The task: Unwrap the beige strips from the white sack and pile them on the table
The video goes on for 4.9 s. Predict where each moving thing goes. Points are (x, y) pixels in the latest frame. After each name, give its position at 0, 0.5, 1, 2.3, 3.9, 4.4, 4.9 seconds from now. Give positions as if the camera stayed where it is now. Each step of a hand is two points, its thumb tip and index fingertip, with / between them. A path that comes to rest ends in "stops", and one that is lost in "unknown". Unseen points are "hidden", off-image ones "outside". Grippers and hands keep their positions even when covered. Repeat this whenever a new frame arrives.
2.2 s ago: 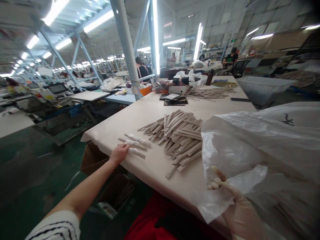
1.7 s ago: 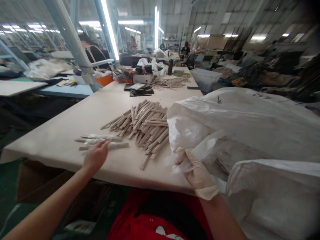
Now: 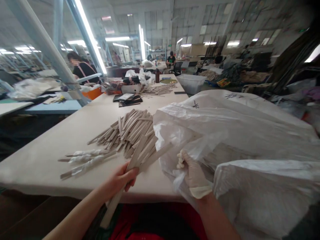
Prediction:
beige strip: (150, 161) (149, 179) (155, 177) (89, 166) (93, 166) stops
beige strip: (139, 160) (138, 175) (142, 176) hidden (159, 163) (161, 165) (148, 178)
beige strip: (126, 177) (122, 188) (131, 188) hidden (157, 162) (159, 164) (136, 189)
bunch of white wrapping papers: (185, 163) (190, 164) (175, 190) (171, 178) (176, 168) (171, 179) (179, 175)
left hand: (138, 167)/(134, 174) (136, 186)/(130, 191) (148, 182)/(145, 186) (88, 167)/(91, 163) (163, 171)/(158, 174) (165, 171)/(163, 175) (146, 181)/(144, 191)
right hand: (183, 151)/(181, 157) (182, 159)/(182, 170) (165, 171)/(161, 176) (169, 161)/(166, 159) (165, 170)/(165, 173) (161, 178)/(159, 173) (177, 162)/(173, 163)

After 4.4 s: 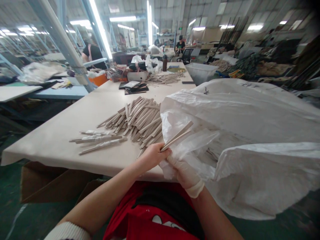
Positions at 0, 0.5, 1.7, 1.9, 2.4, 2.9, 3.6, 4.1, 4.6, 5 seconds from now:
beige strip: (167, 146) (155, 156) (164, 156) (157, 160) (102, 147) (104, 150) stops
beige strip: (165, 145) (144, 164) (143, 166) (138, 162) (85, 156) (159, 147) (159, 146) (159, 157) (158, 158) (165, 154)
bunch of white wrapping papers: (176, 159) (185, 155) (170, 169) (173, 166) (167, 155) (166, 157) (184, 159) (176, 157) (179, 157) (176, 167)
left hand: (171, 152)/(168, 156) (153, 158)/(151, 166) (151, 162)/(147, 169) (148, 165)/(144, 171) (99, 150)/(100, 149) (170, 150)/(166, 153) (166, 147)/(165, 153) (174, 153)/(171, 154) (171, 156)/(171, 152) (171, 158)/(172, 155)
right hand: (168, 156)/(165, 152) (184, 143)/(179, 145) (172, 153)/(167, 157) (172, 150)/(163, 153) (170, 147)/(167, 146) (161, 157)/(158, 155) (182, 150)/(179, 155) (172, 148)/(170, 152) (180, 156)/(180, 152) (175, 155)/(174, 163)

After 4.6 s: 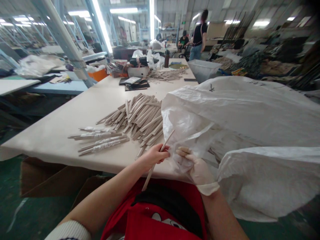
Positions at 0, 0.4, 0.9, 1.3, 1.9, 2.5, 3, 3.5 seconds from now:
beige strip: (158, 157) (166, 153) (160, 164) (162, 166) (160, 169) (152, 167) (156, 161) (157, 158)
bunch of white wrapping papers: (180, 157) (177, 166) (183, 165) (185, 165) (184, 169) (175, 175) (183, 171) (173, 165)
left hand: (172, 156)/(172, 151) (172, 157)/(173, 154) (163, 165)/(163, 168) (165, 169)/(166, 168) (162, 172)/(163, 170) (162, 168)/(160, 162) (152, 166)/(155, 158) (150, 164)/(154, 158)
right hand: (181, 156)/(181, 151) (177, 154)/(175, 163) (186, 148)/(185, 157) (186, 147)/(186, 161) (184, 150)/(185, 161) (172, 158)/(174, 167) (179, 156)/(176, 164) (169, 153)/(169, 165)

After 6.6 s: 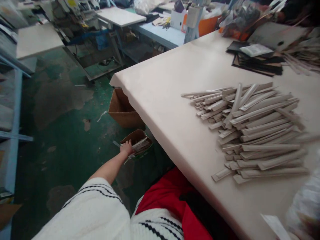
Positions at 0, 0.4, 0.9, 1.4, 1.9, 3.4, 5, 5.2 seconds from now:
left hand: (137, 149)/(135, 143) (170, 145)/(169, 136) outside outside unknown

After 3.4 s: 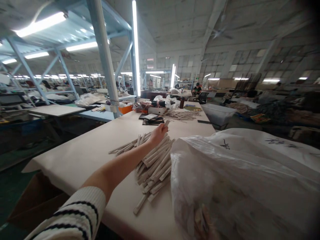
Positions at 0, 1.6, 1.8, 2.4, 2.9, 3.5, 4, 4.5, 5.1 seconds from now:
beige strip: (161, 132) (168, 220) (160, 227) (163, 202) (149, 197) (142, 192) stops
bunch of white wrapping papers: hidden outside (198, 235) (178, 225) (173, 225) (175, 224) (186, 234) (186, 220) (186, 216)
left hand: (167, 128)/(168, 130) (162, 229)/(156, 238) (159, 230)/outside (156, 202)/(156, 202) (144, 196)/(143, 197) (160, 231)/(164, 215) (164, 226)/(165, 233) (181, 214)/(179, 219) (185, 203)/(183, 206)

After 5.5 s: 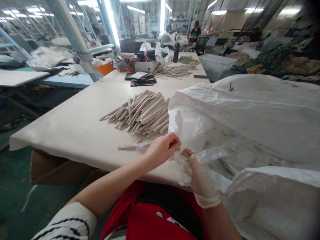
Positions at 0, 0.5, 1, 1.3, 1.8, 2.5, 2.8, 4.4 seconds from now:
bunch of beige strips: hidden hidden hidden hidden hidden hidden (143, 113) (163, 154)
bunch of white wrapping papers: (184, 159) (185, 153) (180, 157) (181, 159) (180, 166) (202, 161) (199, 156) (188, 160)
left hand: (179, 146)/(178, 147) (177, 147)/(176, 148) (174, 144)/(172, 146) (176, 145)/(173, 146) (173, 140)/(172, 148) unknown
right hand: (186, 154)/(180, 155) (175, 159)/(176, 161) (176, 157)/(170, 162) (175, 164)/(175, 171) (175, 176)/(177, 186) (199, 153)/(199, 163) (196, 151)/(196, 159) (178, 159)/(176, 165)

